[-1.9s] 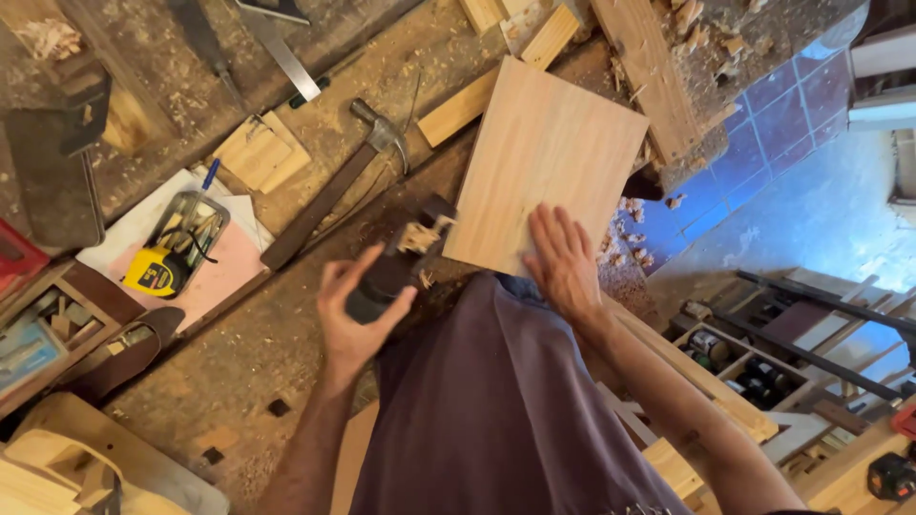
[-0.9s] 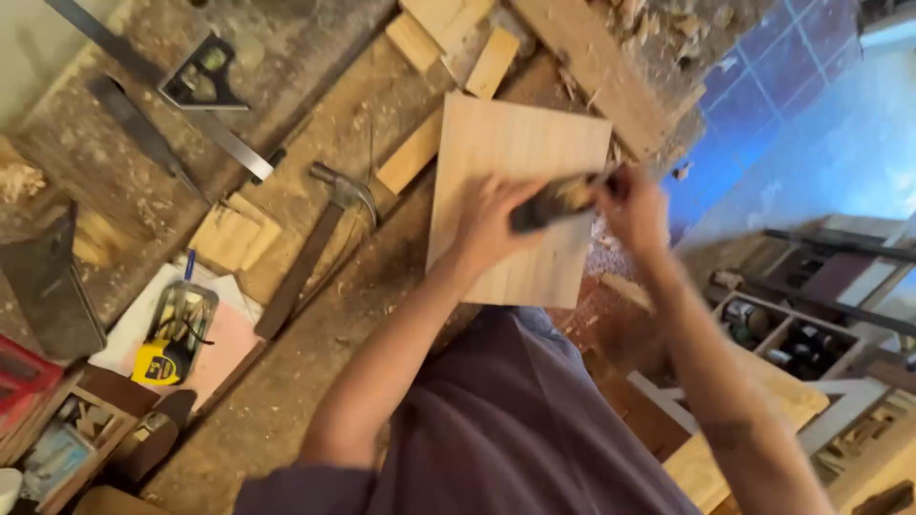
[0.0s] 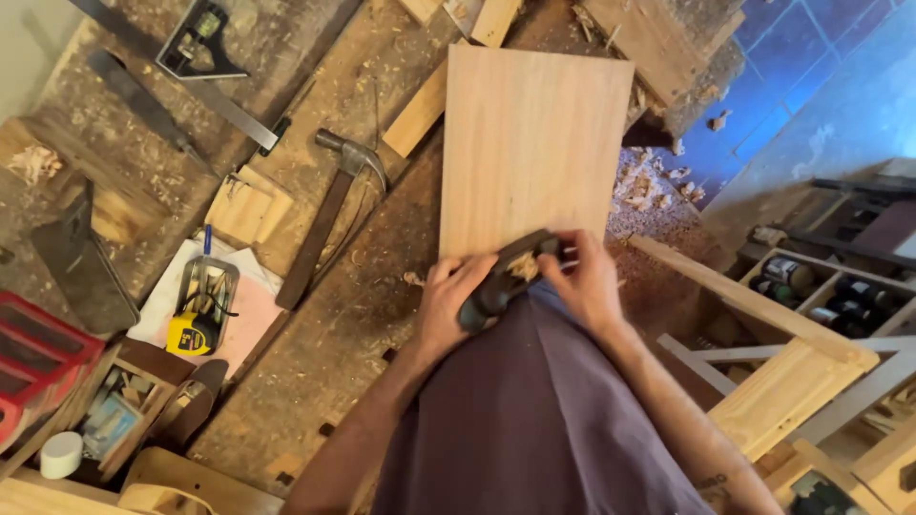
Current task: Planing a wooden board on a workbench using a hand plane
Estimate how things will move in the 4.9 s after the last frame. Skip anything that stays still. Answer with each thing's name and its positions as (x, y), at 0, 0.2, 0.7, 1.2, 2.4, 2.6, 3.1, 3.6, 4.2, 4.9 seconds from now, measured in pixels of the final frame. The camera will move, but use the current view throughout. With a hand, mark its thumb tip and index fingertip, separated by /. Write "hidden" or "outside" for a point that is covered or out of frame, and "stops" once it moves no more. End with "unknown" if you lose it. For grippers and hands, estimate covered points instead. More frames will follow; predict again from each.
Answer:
dark metal hand plane: (512, 276) (518, 271) (500, 273) (568, 163) (617, 69) (498, 144) (577, 59) (625, 34) (590, 82) (615, 73)
left hand: (499, 318)/(497, 258) (509, 309)/(504, 252) (497, 308)/(487, 254) (553, 208)/(548, 145) (592, 115)/(589, 43) (491, 178)/(473, 118) (567, 102)/(555, 25) (601, 85)/(605, 1) (555, 125)/(572, 54) (597, 114)/(594, 47)
right hand: (542, 255)/(560, 237) (546, 251)/(565, 232) (533, 251)/(544, 229) (596, 144)/(612, 125) (649, 54)/(665, 36) (528, 123)/(541, 101) (611, 40)/(626, 17) (655, 16)/outside (623, 57)/(650, 68) (642, 62)/(669, 47)

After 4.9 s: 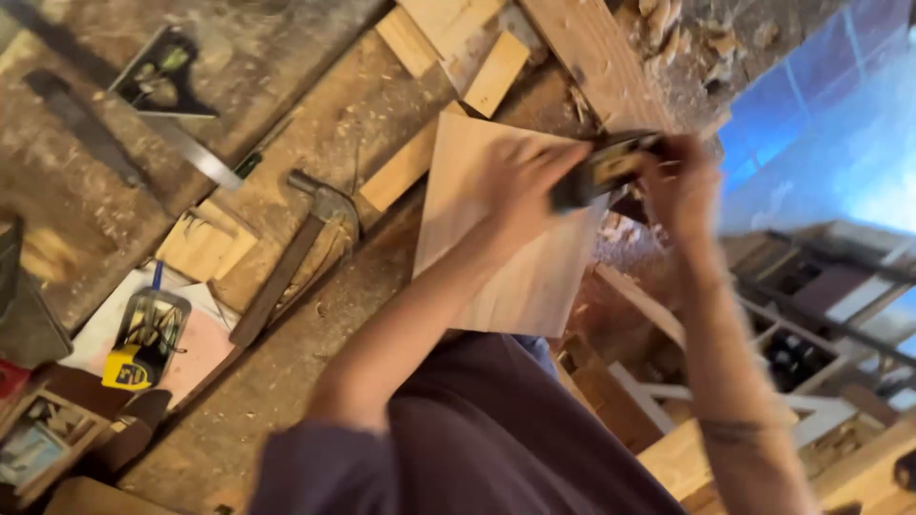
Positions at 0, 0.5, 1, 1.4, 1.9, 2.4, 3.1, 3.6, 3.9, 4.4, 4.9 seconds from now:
dark metal hand plane: (605, 167) (459, 303) (482, 301) (635, 167) (512, 311) (465, 373) (414, 406) (446, 354) (473, 308) (486, 303) (611, 209)
left hand: (583, 209)/(589, 149) (453, 344)/(443, 280) (465, 342)/(467, 281) (599, 210)/(613, 150) (484, 343)/(498, 300) (456, 410)/(440, 362) (421, 443)/(394, 408) (426, 396)/(427, 342) (450, 353)/(456, 293) (463, 342)/(475, 283) (577, 237)/(590, 187)
right hand: (633, 157)/(660, 147) (493, 291)/(514, 272) (520, 289)/(539, 269) (670, 155)/(688, 144) (505, 319)/(503, 319) (662, 405)/(681, 448) (460, 395)/(448, 365) (477, 343)/(500, 316) (494, 289)/(522, 266) (509, 289)/(540, 282) (636, 198)/(662, 192)

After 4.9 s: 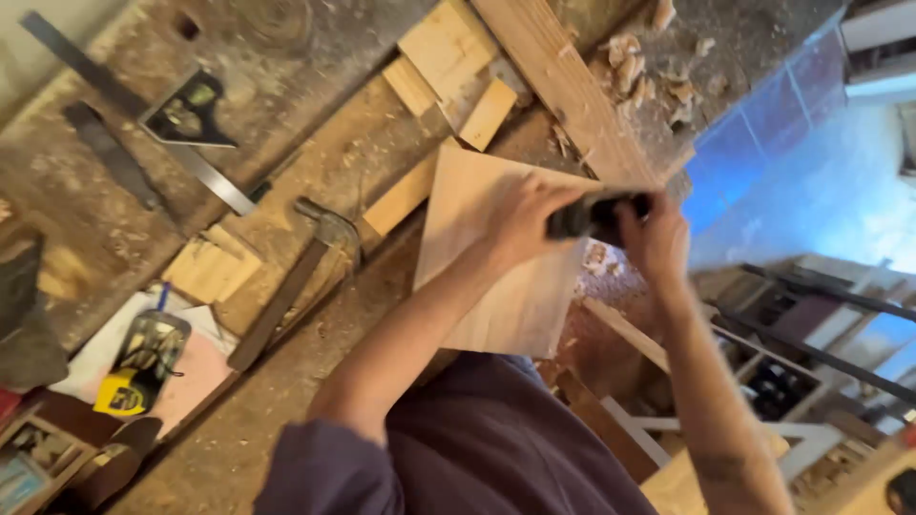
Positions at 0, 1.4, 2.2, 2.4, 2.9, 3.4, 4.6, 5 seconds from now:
dark metal hand plane: (598, 216) (557, 241) (486, 346) (488, 349) (463, 339) (550, 240) (542, 260) (563, 212)
left hand: (569, 242)/(579, 195) (531, 279)/(540, 225) (473, 382)/(479, 324) (483, 386)/(484, 327) (446, 385)/(451, 320) (531, 277)/(537, 218) (517, 293)/(532, 239) (545, 248)/(550, 195)
right hand: (620, 207)/(643, 201) (578, 232)/(608, 219) (514, 332)/(541, 319) (513, 339)/(536, 327) (489, 324)/(516, 309) (576, 232)/(603, 221) (563, 254)/(587, 241) (589, 201)/(609, 188)

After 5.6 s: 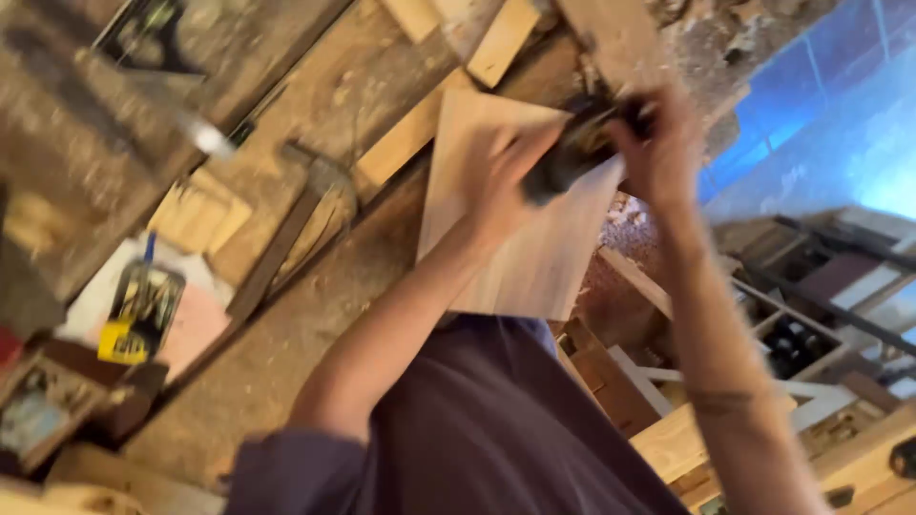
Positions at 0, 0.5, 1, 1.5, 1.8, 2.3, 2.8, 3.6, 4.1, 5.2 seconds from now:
dark metal hand plane: (584, 146) (488, 263) (488, 273) (627, 142) (461, 310) (628, 169) (545, 226) (564, 224) (459, 61) outside
left hand: (563, 186)/(561, 128) (488, 305)/(474, 233) (475, 316)/(475, 250) (593, 195)/(596, 133) (450, 352)/(448, 286) (584, 213)/(609, 144) (501, 264)/(528, 203) (533, 246)/(552, 201) (483, 100)/(430, 62) (62, 261)/outside
right hand: (605, 120)/(637, 93) (512, 242)/(536, 215) (516, 252)/(547, 234) (639, 124)/(682, 98) (485, 291)/(510, 271) (643, 151)/(679, 132) (593, 197)/(608, 189) (597, 209)/(617, 195) (590, 163)/(588, 156) (534, 287)/(527, 279)

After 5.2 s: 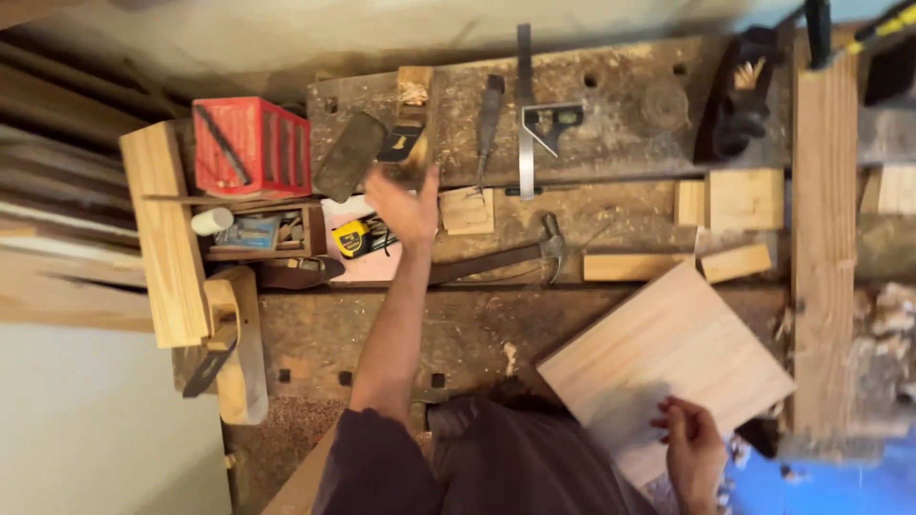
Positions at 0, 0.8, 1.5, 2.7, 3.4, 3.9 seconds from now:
wooden hand plane with dark blade: (409, 126) (578, 355) (767, 369) (747, 339) (690, 341) (748, 323)
left hand: (439, 165)/(382, 163) (568, 373)/(567, 330) (735, 376)/(747, 351) (721, 361)/(729, 322) (678, 340)/(695, 320) (731, 342)/(729, 304)
right hand: (677, 408)/(670, 400) (676, 399)/(695, 377) (802, 366)/(828, 356) (748, 354)/(802, 330) (692, 356)/(740, 320) (769, 327)/(807, 295)

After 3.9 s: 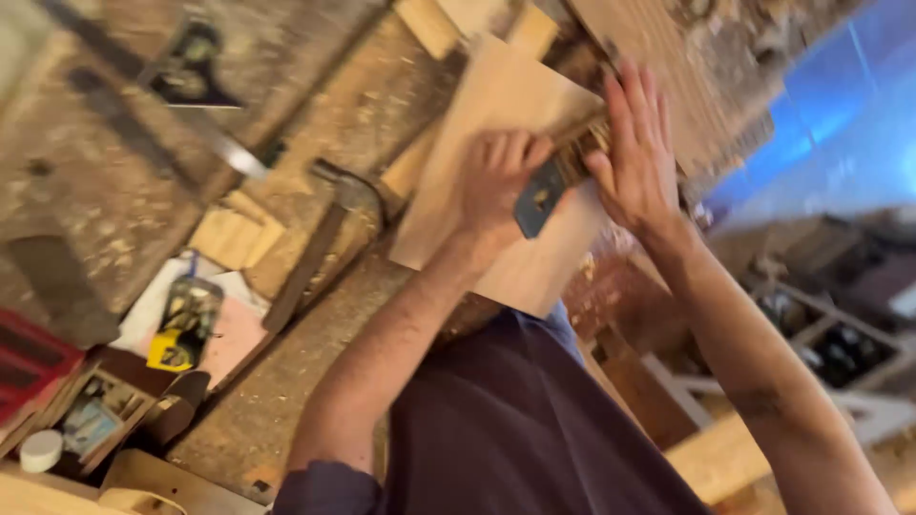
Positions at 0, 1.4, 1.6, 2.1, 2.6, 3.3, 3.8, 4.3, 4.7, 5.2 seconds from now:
wooden hand plane with dark blade: (564, 166) (556, 222) (409, 375) (331, 459) (355, 463) (370, 450) (396, 442) (419, 433) (399, 449) (459, 398)
wide pale wooden board: (504, 179) (504, 179) (504, 179) (504, 179) (504, 179) (513, 204) (520, 197) (546, 205) (538, 209) (538, 209)
left hand: (567, 188)/(539, 148) (550, 246)/(539, 190) (422, 386)/(403, 347) (357, 456)/(325, 439) (382, 463)/(343, 435) (393, 452)/(362, 431) (421, 446)/(399, 425) (438, 441)/(410, 408) (420, 452)/(389, 424) (468, 413)/(439, 378)
right hand: (584, 158)/(603, 77) (680, 144)/(709, 90) (533, 249)/(552, 192) (607, 127)/(656, 76) (636, 102)/(641, 96) (571, 228)/(637, 186) (473, 280)/(487, 222) (530, 210)/(573, 150) (496, 315)/(488, 265) (489, 357)/(486, 335)

